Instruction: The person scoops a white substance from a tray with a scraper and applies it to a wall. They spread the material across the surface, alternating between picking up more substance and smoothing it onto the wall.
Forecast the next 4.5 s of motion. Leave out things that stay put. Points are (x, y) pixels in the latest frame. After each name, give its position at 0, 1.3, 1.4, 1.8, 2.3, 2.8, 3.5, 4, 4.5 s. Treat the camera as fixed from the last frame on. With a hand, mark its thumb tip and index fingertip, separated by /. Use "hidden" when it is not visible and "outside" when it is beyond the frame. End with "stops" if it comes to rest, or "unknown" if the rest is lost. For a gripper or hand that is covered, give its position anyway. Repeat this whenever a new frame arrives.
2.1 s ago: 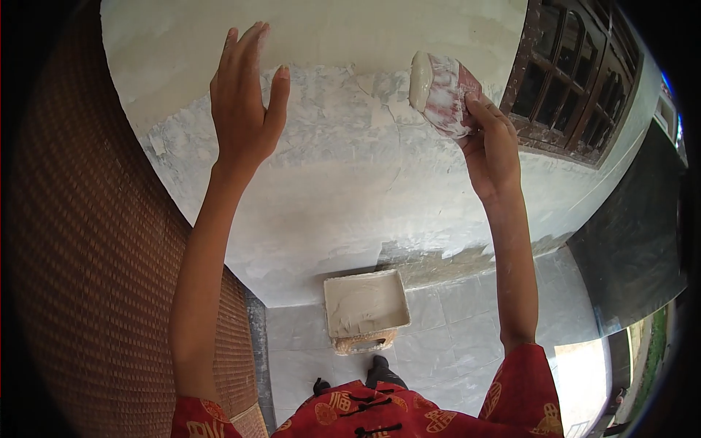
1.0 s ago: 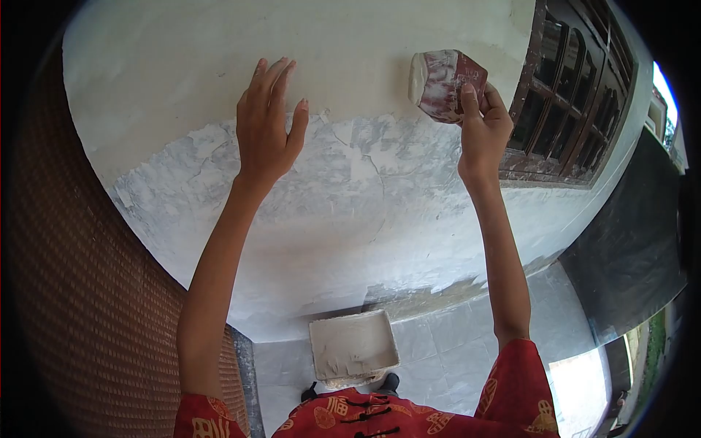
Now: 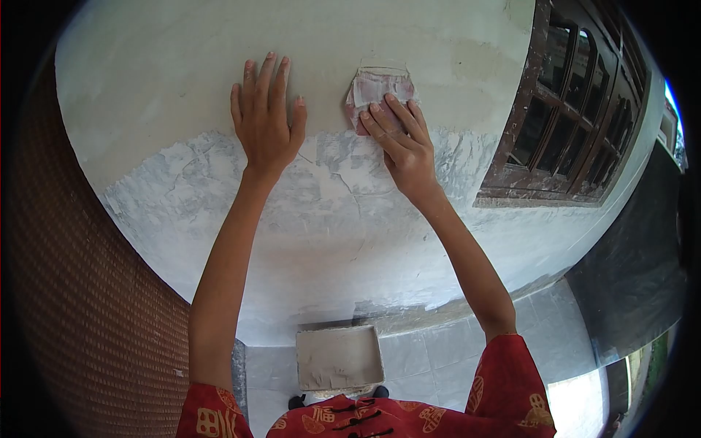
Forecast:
red plastic scraper: (380, 101) (438, 67) (397, 67) (398, 75) (426, 74) (471, 87) (464, 89) (441, 70) (426, 83)
right hand: (379, 136)/(362, 117) (458, 67)/(475, 47) (423, 65)/(439, 40) (425, 74)/(438, 49) (448, 75)/(462, 53) (489, 89)/(504, 72) (482, 90)/(497, 74) (460, 73)/(476, 53) (448, 84)/(461, 63)

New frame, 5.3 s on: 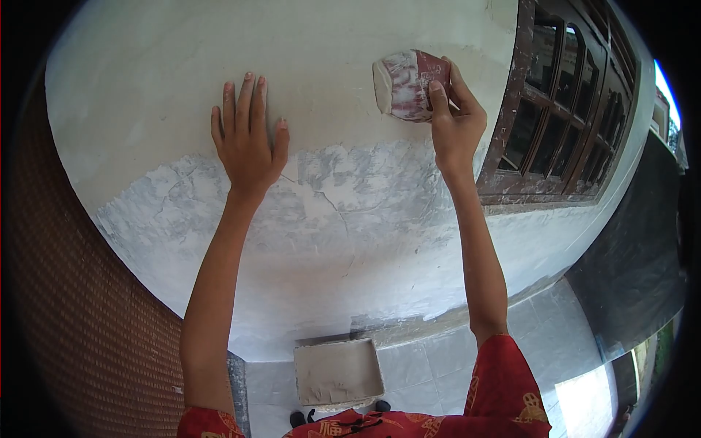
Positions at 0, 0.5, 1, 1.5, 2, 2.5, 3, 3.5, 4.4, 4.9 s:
red plastic scraper: (411, 85) (380, 85) (406, 95) (443, 107) (460, 100) (456, 70) (439, 89) (397, 84) (373, 103) (388, 104)
right hand: (434, 85)/(448, 64) (404, 83)/(418, 58) (427, 95)/(442, 75) (460, 108)/(475, 91) (480, 101)/(494, 88) (460, 70)/(474, 57) (459, 93)/(472, 77) (427, 83)/(440, 64) (405, 99)/(419, 76) (420, 100)/(433, 78)

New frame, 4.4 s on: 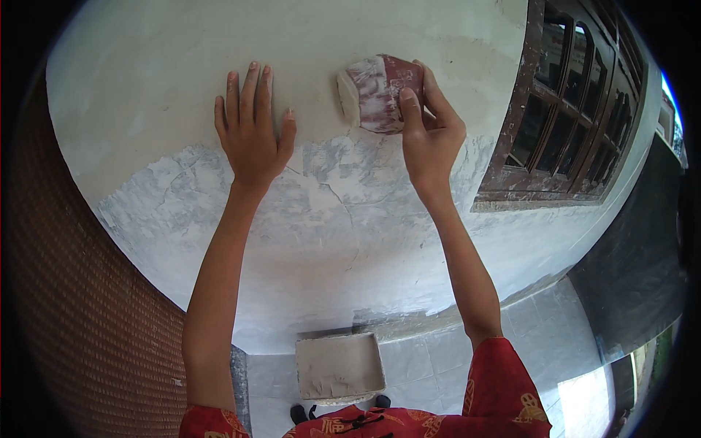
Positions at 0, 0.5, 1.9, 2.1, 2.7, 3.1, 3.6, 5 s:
red plastic scraper: (381, 94) (397, 95) (392, 104) (473, 99) (459, 87) (485, 90) (472, 92) (331, 142)
right hand: (414, 91)/(429, 67) (429, 92)/(443, 70) (422, 103)/(434, 82) (483, 100)/(497, 86) (476, 90)/(488, 77) (492, 89)/(506, 78) (485, 92)/(499, 81) (361, 142)/(397, 108)

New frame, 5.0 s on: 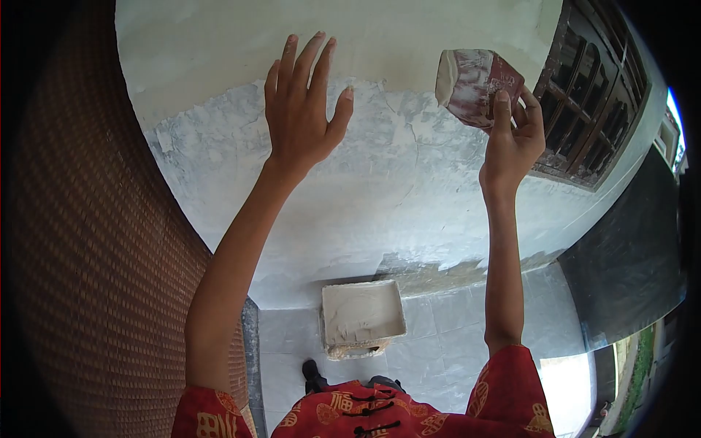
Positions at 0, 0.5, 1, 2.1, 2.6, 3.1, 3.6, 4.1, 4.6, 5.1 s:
red plastic scraper: (479, 89) (492, 196) (430, 267) (360, 329) (357, 333) (356, 334) (361, 324) (367, 289) (417, 226) (517, 156)
left hand: (342, 87)/(336, 42) (352, 227)/(341, 180) (333, 288)/(322, 261) (341, 340)/(322, 333) (348, 344)/(322, 334) (348, 343)/(323, 334) (344, 342)/(319, 331) (332, 303)/(314, 288) (330, 239)/(308, 206) (385, 151)/(364, 88)
right hand: (502, 92)/(508, 83) (512, 200)/(512, 185) (442, 266)/(446, 258) (364, 326)/(360, 324) (360, 331)/(355, 328) (361, 331)/(355, 329) (363, 319)/(360, 313) (376, 284)/(374, 279) (436, 228)/(429, 221) (542, 168)/(529, 155)

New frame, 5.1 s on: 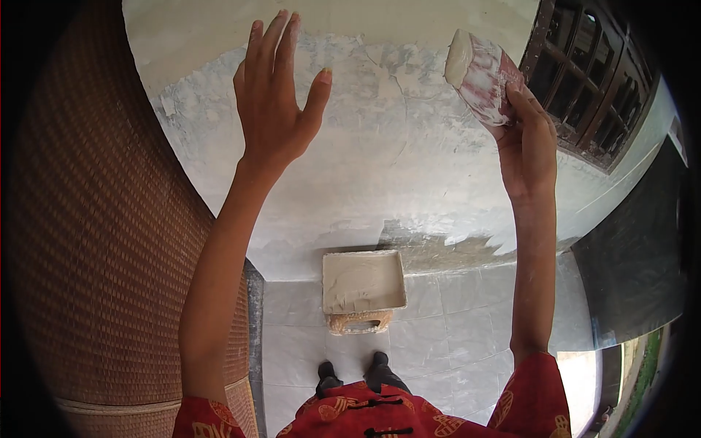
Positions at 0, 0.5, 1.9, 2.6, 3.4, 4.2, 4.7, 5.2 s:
red plastic scraper: (484, 79) (570, 68) (464, 36) (502, 31) (520, 25) (517, 41) (530, 40) (498, 25)
left hand: (329, 73)/(300, 20) (454, 20)/outside (423, 40)/(420, 14) (434, 25)/outside stops
right hand: (513, 89)/(498, 78) (590, 80)/(579, 68) (460, 60)/(452, 44) (513, 35)/(524, 23) (527, 26)/(536, 19) (525, 42)/(534, 35) (533, 41)/(542, 33) (512, 29)/(520, 20)

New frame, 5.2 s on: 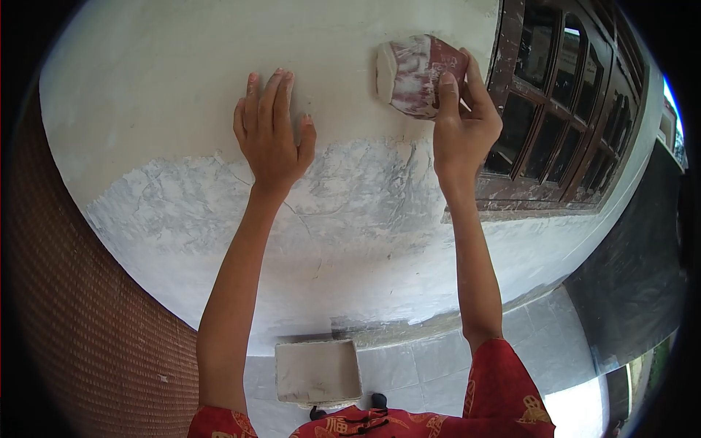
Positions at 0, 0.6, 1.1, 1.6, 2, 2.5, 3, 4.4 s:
red plastic scraper: (422, 76) (430, 67) (462, 62) (464, 79) (488, 92) (477, 97) (433, 98) (417, 73)
right hand: (446, 78)/(463, 56) (447, 66)/(462, 47) (470, 61)/(485, 44) (481, 84)/(493, 66) (502, 94)/(514, 79) (486, 99)/(501, 81) (457, 100)/(470, 80) (443, 74)/(456, 55)

